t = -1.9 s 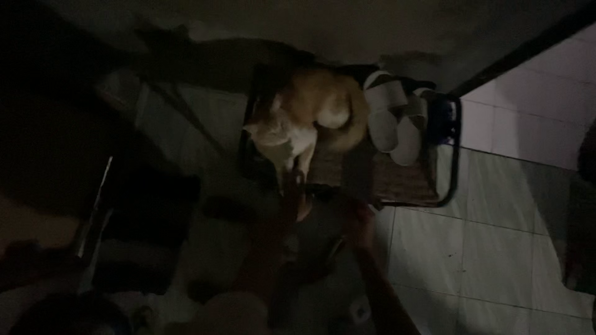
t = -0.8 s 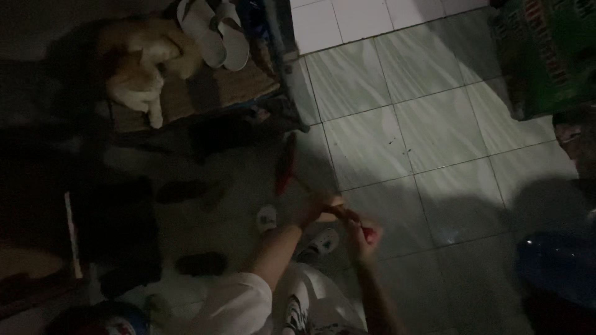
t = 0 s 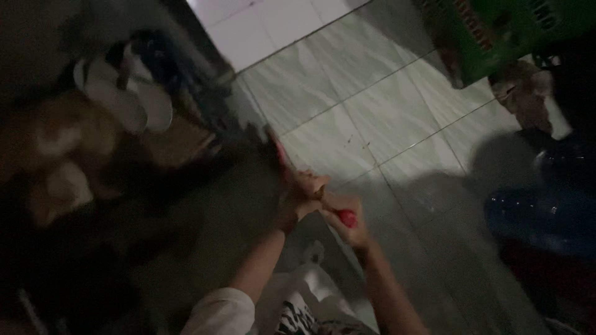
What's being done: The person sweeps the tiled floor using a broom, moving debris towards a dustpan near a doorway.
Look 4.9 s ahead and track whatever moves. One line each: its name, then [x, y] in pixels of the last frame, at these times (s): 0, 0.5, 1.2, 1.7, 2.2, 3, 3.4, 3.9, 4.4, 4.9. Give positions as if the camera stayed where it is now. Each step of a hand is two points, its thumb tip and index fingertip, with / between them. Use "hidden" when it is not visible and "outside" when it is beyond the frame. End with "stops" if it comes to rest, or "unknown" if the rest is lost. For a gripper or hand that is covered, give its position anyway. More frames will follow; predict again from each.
broom with red head and wooden handle: [286, 166] [356, 89] [379, 158] [408, 95] [497, 204] [561, 118] [530, 126] outside outside outside
left hand: [324, 188]/[318, 187] [371, 147]/[370, 143] [364, 153]/[368, 147] [430, 149]/[433, 141] [494, 190]/[497, 186] [531, 148]/[528, 143] [490, 129]/[490, 127] [508, 38]/[499, 41] [500, 41]/[500, 35] [532, 6]/[524, 15]
right hand: [324, 212]/[334, 212] [352, 166]/[361, 166] [361, 138]/[366, 133] [476, 149]/[463, 165] [561, 175]/[551, 185] [587, 124]/[573, 139] [510, 99]/[500, 107] [537, 8]/[534, 24] [532, 12]/[534, 14] outside

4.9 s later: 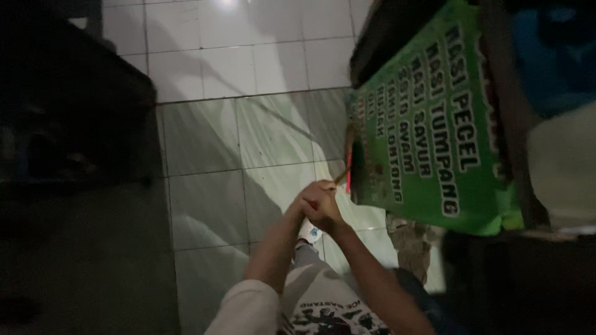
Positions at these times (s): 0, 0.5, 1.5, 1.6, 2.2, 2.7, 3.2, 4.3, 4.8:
broom with red head and wooden handle: [347, 172] [223, 185] [245, 121] [250, 82] [229, 160] [189, 108] [158, 251] [151, 128] outside
left hand: [330, 186]/[327, 189] [267, 196]/[260, 196] [274, 143]/[271, 145] [274, 124]/[269, 129] [276, 164]/[271, 160] [239, 128]/[235, 131] [207, 218]/[202, 218] [195, 109]/[190, 111] [178, 19]/[174, 11]
right hand: [301, 200]/[302, 196] [243, 232]/[259, 238] [255, 166]/[261, 166] [253, 162]/[262, 160] [264, 151]/[270, 155] [223, 141]/[229, 142] [184, 218]/[192, 219] [184, 105]/[183, 106] [156, 5]/[156, 7]

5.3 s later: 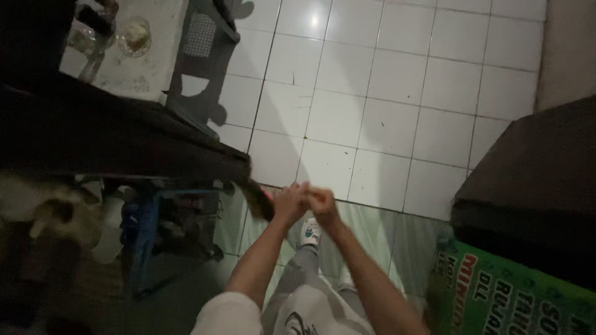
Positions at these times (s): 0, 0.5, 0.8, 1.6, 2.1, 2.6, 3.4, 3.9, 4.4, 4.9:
broom with red head and wooden handle: [264, 198] [270, 127] [266, 150] [351, 244] [365, 143] [422, 219] [358, 144] [457, 280] [450, 330] [478, 301]
left hand: [309, 200]/[307, 185] [310, 155]/[308, 151] [304, 167]/[306, 155] [395, 242]/[406, 238] [376, 174]/[375, 170] [411, 222]/[412, 214] [383, 187]/[383, 183] [444, 270]/[439, 267] [475, 310]/[483, 310] [464, 297]/[467, 292]
right hand: [309, 197]/[302, 199] [303, 168]/[303, 175] [297, 174]/[299, 178] [407, 216]/[401, 226] [379, 174]/[374, 177] [417, 197]/[410, 213] [395, 196]/[391, 214] [496, 298]/[487, 310] [478, 309]/[473, 306] [483, 298]/[479, 305]

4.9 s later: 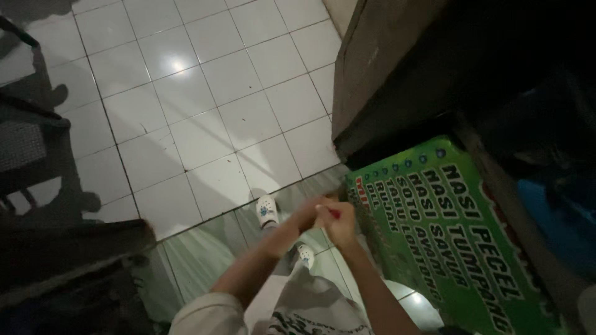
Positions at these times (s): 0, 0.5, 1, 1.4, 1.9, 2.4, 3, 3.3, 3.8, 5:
broom with red head and wooden handle: [332, 212] [309, 139] [292, 115] [247, 59] [279, 47] [309, 34] [221, 16] [230, 91] [242, 4] [176, 64]
left hand: [334, 216]/[336, 210] [295, 155]/[294, 148] [287, 147]/[286, 143] [276, 102]/[273, 95] [276, 75]/[272, 71] [295, 53]/[292, 48] [264, 34]/[255, 24] [276, 72]/[269, 68] [278, 30]/[279, 27] [224, 57]/[227, 59]
right hand: [318, 208]/[321, 215] [270, 141]/[272, 142] [244, 137]/[249, 135] [246, 99]/[253, 98] [245, 65]/[253, 65] [266, 40]/[272, 40] [239, 5]/[251, 15] [270, 20]/[281, 36] [259, 41]/[272, 38] [204, 47]/[216, 53]

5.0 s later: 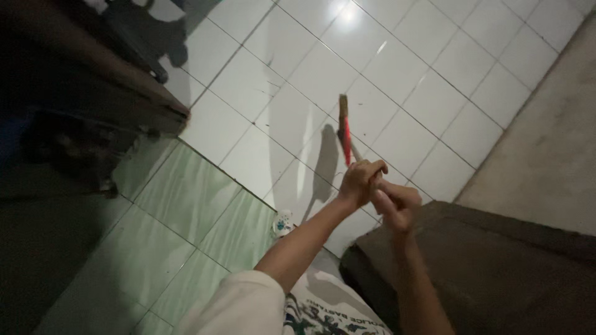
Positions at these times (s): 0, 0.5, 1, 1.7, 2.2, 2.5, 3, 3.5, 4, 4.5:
broom with red head and wooden handle: [347, 140] [220, 155] [335, 59] [177, 23] outside outside outside outside outside outside
left hand: [381, 172]/[381, 172] [281, 154]/[279, 151] [364, 98]/[364, 95] [231, 69]/[230, 66] [282, 22]/[285, 22] outside outside outside outside outside
right hand: [380, 191]/[381, 199] [291, 154]/[289, 170] [356, 83]/[365, 99] [222, 34]/[224, 52] outside/[243, 0] outside outside outside outside outside

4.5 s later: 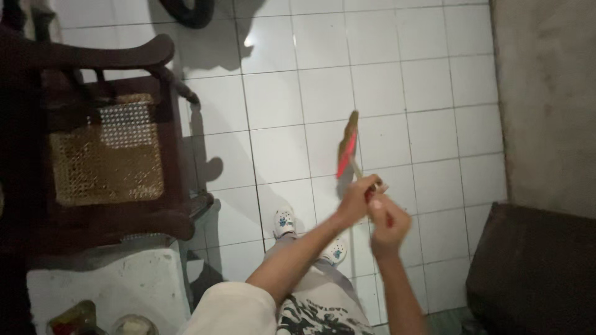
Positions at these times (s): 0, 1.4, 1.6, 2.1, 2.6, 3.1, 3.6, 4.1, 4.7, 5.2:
broom with red head and wooden handle: [350, 155] [441, 280] [480, 331] [473, 241] [516, 307] [544, 205] outside [581, 205] outside outside
left hand: [380, 192]/[377, 187] [468, 315]/[476, 308] outside/[466, 331] [459, 284]/[462, 276] outside/[524, 334] [503, 233]/[510, 229] [562, 279]/[559, 273] [545, 220]/[547, 212] outside [574, 123]/[575, 122]
right hand: [376, 204]/[373, 212] outside [471, 332]/[466, 329] [479, 306]/[473, 319] outside [537, 244]/[535, 258] outside [577, 232]/[575, 239] outside outside

